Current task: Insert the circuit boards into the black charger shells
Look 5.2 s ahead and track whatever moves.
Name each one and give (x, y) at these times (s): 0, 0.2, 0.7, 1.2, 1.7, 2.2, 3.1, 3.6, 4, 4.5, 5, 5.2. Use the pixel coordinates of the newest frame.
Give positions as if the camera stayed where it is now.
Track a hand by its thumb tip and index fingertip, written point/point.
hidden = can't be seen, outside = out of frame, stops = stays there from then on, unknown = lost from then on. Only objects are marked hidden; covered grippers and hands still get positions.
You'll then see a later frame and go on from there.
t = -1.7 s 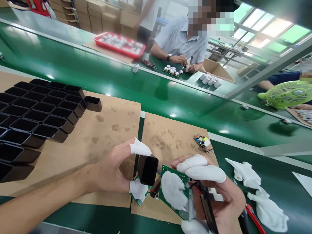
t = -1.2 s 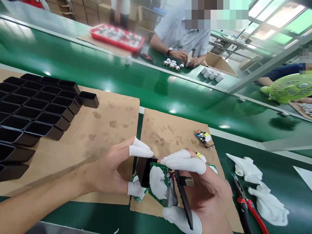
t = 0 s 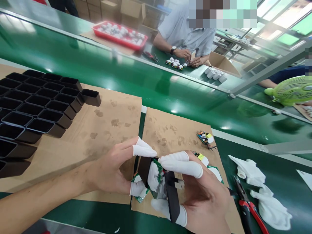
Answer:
black charger shell: (145, 170) (145, 171) (150, 172) (144, 171) (145, 171) (144, 170) (144, 170) (145, 172) (145, 173) (144, 169) (150, 157) (159, 179)
green circuit board with black plug cover: (160, 181) (159, 181) (180, 190) (164, 182) (161, 181) (161, 180) (158, 178) (155, 179) (154, 177) (156, 177) (197, 191) hidden
left hand: (147, 186)/(161, 157) (149, 190)/(160, 157) (148, 183)/(158, 160) (148, 190)/(160, 159) (146, 183)/(158, 160) (148, 189)/(161, 160) (149, 188)/(161, 158) (147, 189)/(160, 163) (147, 187)/(157, 160) (146, 184)/(153, 161) (147, 171)/(154, 144) (150, 201)/(163, 159)
right hand: (145, 201)/(160, 163) (146, 194)/(159, 163) (169, 221)/(184, 169) (149, 204)/(168, 170) (147, 201)/(161, 166) (148, 194)/(162, 166) (147, 190)/(157, 161) (145, 187)/(150, 161) (147, 180)/(147, 157) (145, 196)/(154, 164) (183, 210)/(219, 175) unknown

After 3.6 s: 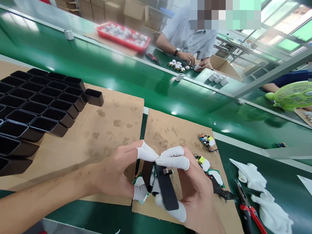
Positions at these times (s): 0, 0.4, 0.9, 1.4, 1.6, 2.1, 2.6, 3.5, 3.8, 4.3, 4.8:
black charger shell: (147, 174) (148, 175) (147, 171) (153, 159) (163, 182) hidden hidden hidden hidden hidden hidden
green circuit board with black plug cover: (158, 181) (157, 179) (160, 179) (202, 196) hidden hidden hidden hidden hidden hidden hidden
left hand: (149, 191)/(163, 166) (149, 189)/(161, 163) (148, 186)/(155, 164) (149, 173)/(158, 146) (153, 204)/(170, 163) unknown
right hand: (147, 189)/(153, 164) (149, 182)/(150, 159) (147, 199)/(158, 167) (188, 214)/(225, 179) unknown

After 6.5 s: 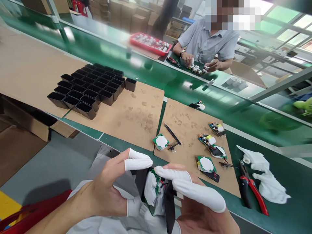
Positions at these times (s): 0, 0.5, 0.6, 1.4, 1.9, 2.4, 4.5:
black charger shell: (141, 183) (143, 184) (142, 183) (143, 181) (146, 182) (141, 168) hidden
green circuit board with black plug cover: (157, 194) (158, 194) (156, 194) (152, 190) (150, 183) (166, 164) (192, 117)
green circuit board with black plug cover: (198, 106) (198, 106) (198, 106) (198, 106) (198, 106) (198, 106) (149, 77)
left hand: (147, 197)/(154, 166) (146, 196)/(156, 166) (146, 196)/(155, 164) (146, 193)/(153, 166) (142, 191)/(149, 166) (137, 175)/(144, 156) unknown
right hand: (153, 195)/(174, 183) (151, 195)/(176, 186) (146, 198)/(171, 186) (148, 187)/(159, 162) (152, 172)/(154, 159) (180, 155)/(182, 152) (150, 76)/(155, 75)

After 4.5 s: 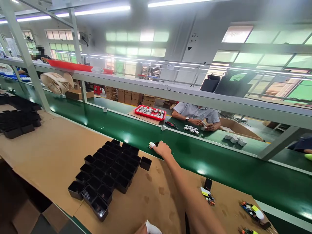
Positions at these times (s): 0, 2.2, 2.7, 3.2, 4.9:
black charger shell: hidden (260, 222) (254, 218) (247, 214) hidden
green circuit board with black plug cover: (152, 146) hidden outside hidden hidden

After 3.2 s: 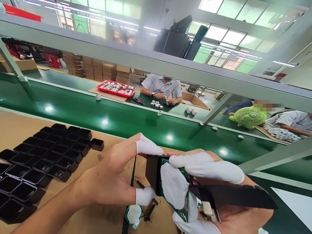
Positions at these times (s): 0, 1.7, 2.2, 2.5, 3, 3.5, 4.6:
black charger shell: (153, 174) hidden hidden hidden hidden hidden outside

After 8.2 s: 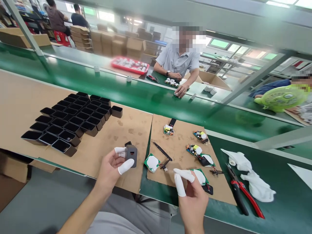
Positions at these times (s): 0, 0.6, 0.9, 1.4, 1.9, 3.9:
black charger shell: (131, 156) (130, 155) (129, 154) (132, 158) (132, 160) (130, 139)
green circuit board with black plug cover: (128, 144) (126, 143) (125, 144) (125, 145) (123, 145) (127, 126)
black tweezers: (162, 151) (162, 149) (156, 169) (148, 169) (149, 173) hidden
left hand: (137, 162)/(128, 151) (135, 163)/(126, 149) (133, 161)/(126, 150) (135, 167)/(129, 151) (135, 167)/(129, 153) (126, 147)/(127, 136)
right hand: (175, 173)/(174, 170) (160, 147)/(157, 147) (152, 165)/(142, 159) (145, 164)/(138, 164) (146, 165)/(140, 167) unknown

